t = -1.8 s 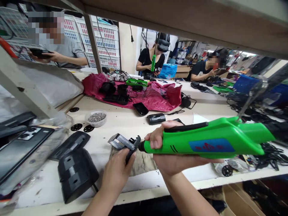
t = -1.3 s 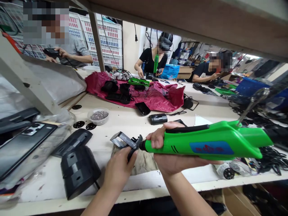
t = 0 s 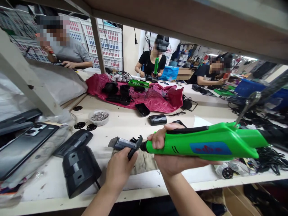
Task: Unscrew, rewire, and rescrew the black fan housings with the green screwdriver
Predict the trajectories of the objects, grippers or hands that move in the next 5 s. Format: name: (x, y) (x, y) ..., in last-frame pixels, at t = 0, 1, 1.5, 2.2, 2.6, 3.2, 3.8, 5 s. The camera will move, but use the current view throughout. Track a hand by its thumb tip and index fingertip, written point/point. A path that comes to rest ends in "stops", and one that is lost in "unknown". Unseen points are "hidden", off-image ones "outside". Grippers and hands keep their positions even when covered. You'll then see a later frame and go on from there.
green electric screwdriver: (205, 142) (199, 141) (200, 146) (186, 132) (164, 110) stops
black U-shaped bracket: (134, 148) (134, 149) (135, 150) (128, 161) (123, 169) (122, 176) (129, 182) (123, 177)
black housing half shell: (123, 144) (122, 146) (124, 145) (127, 154) (137, 151) (125, 159) (138, 143) (102, 130)
left hand: (134, 152)/(132, 158) (134, 151)/(132, 157) (135, 154)/(133, 156) (129, 159)/(132, 146) (126, 140)/(122, 137) (124, 145)/(124, 145) (123, 155)/(126, 150) (106, 154)/(111, 146)
right hand: (235, 163)/(170, 127) (224, 162)/(163, 133) (228, 166)/(163, 138) (201, 138)/(161, 124) (145, 153)/(150, 135) (136, 164)/(126, 153) (144, 148)/(145, 139) (133, 137)/(124, 142)

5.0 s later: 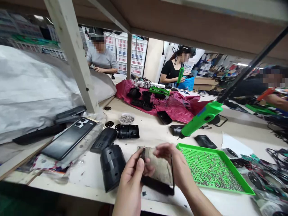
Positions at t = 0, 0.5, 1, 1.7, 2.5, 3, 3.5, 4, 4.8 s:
green electric screwdriver: (201, 119) (201, 119) (201, 119) (201, 119) (201, 119) (207, 125) (221, 135) (217, 132) (217, 132)
black U-shaped bracket: (158, 185) (176, 186) (177, 189) (162, 173) (167, 184) (171, 189) (154, 163) (156, 158) (163, 159)
black cylindrical fan housing with cable: (112, 166) (112, 166) (112, 166) (112, 166) (112, 166) (112, 166) (112, 166) (112, 166) (132, 172)
left hand: (145, 157)/(144, 150) (158, 160)/(158, 160) (160, 160)/(161, 165) (162, 161)/(161, 166) (163, 160)/(162, 167) (164, 166)/(163, 176) (157, 159)/(157, 167) (162, 155)/(163, 147) (132, 179)/(122, 157)
right hand: (166, 145)/(154, 148) (185, 158)/(177, 157) (191, 162)/(182, 160) (176, 165)/(166, 165) (208, 156)/(208, 143) (196, 129)/(192, 126) (234, 142)/(205, 126) (167, 173)/(168, 154) (169, 160)/(162, 152)

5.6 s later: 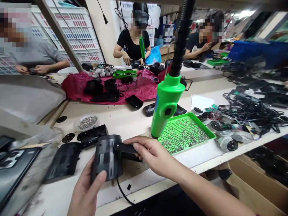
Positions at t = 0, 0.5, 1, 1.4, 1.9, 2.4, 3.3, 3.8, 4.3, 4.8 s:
black U-shaped bracket: (129, 152) (130, 151) (126, 153) (131, 147) (130, 149) (133, 160) (125, 142) (123, 151) (129, 150) (128, 150)
black cylindrical fan housing with cable: (107, 158) (120, 153) (121, 153) (124, 148) (123, 145) (119, 144) (122, 142) (124, 150) (124, 147) (123, 145)
left hand: (102, 165)/(98, 153) (125, 159)/(111, 142) (126, 160)/(113, 142) (129, 157)/(118, 137) (128, 154)/(122, 140) (122, 150)/(120, 141) (125, 147)/(123, 139) (121, 152)/(119, 138) (130, 157)/(119, 136) (127, 155)/(119, 134)
right hand: (134, 145)/(123, 144) (136, 146)/(126, 146) (133, 148)/(123, 149) (135, 142)/(128, 142) (132, 143)/(119, 140) (130, 143)/(118, 140) (130, 139)/(118, 136) (128, 149)/(112, 146) (135, 144)/(120, 141) (134, 144)/(119, 142)

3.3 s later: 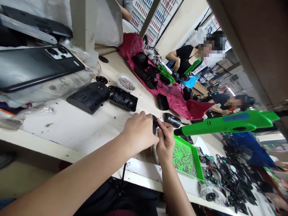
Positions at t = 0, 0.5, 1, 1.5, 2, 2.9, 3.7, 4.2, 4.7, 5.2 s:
green electric screwdriver: (227, 124) (227, 124) (227, 124) (227, 124) (227, 124) (227, 124) (227, 124) (227, 124) (261, 126) outside
black U-shaped bracket: (157, 127) (155, 133) (160, 137) (159, 135) (156, 136) (157, 133) (155, 135) (154, 136) (154, 135) (154, 137)
black cylindrical fan housing with cable: (153, 125) (149, 132) (151, 130) (150, 128) (149, 128) (151, 126) (151, 126) (145, 128) (144, 128) (143, 130)
left hand: (155, 132)/(152, 123) (150, 132)/(147, 119) (152, 142)/(151, 117) (151, 139)/(150, 116) (149, 138)/(149, 115) (154, 139)/(152, 123) (154, 135)/(151, 121) (150, 129)/(144, 116) (154, 122)/(145, 113) (151, 126)/(141, 113)
right hand: (161, 129)/(159, 119) (158, 135)/(150, 123) (164, 136)/(161, 125) (162, 135)/(160, 125) (160, 137)/(155, 125) (162, 132)/(156, 122) (158, 132)/(154, 123) (158, 134)/(151, 124) unknown

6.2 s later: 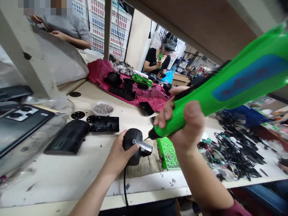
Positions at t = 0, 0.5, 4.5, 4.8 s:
green electric screwdriver: (216, 93) (182, 94) (195, 112) (195, 112)
black U-shaped bracket: (144, 148) (145, 148) (133, 147) (134, 146)
black cylindrical fan housing with cable: (132, 146) (132, 146) (147, 146) (148, 147)
left hand: (137, 142)/(127, 130) (137, 143)/(130, 130) (139, 172)/(140, 172) (140, 177)/(141, 176)
right hand: (188, 98)/(177, 93) (156, 104)/(149, 98) (154, 158)/(151, 141) (147, 162)/(152, 140)

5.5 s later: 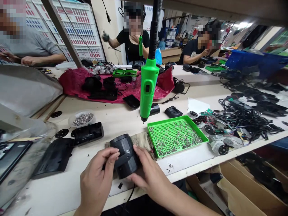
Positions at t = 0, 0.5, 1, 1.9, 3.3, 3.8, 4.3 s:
green electric screwdriver: (148, 89) (148, 89) (148, 89) (215, 104) (209, 108) (203, 103) (194, 114)
black U-shaped bracket: (121, 161) (120, 158) (119, 157) (115, 152) (113, 156) (119, 156) (119, 153)
black cylindrical fan housing with cable: (124, 155) (122, 156) (120, 155) (122, 157) (119, 159) (122, 154) (121, 153)
left hand: (114, 153)/(114, 151) (116, 152)/(117, 151) (117, 148)/(120, 148) (119, 150)/(119, 138) (115, 151)/(119, 136) (117, 155)/(116, 137) (116, 152)/(120, 142)

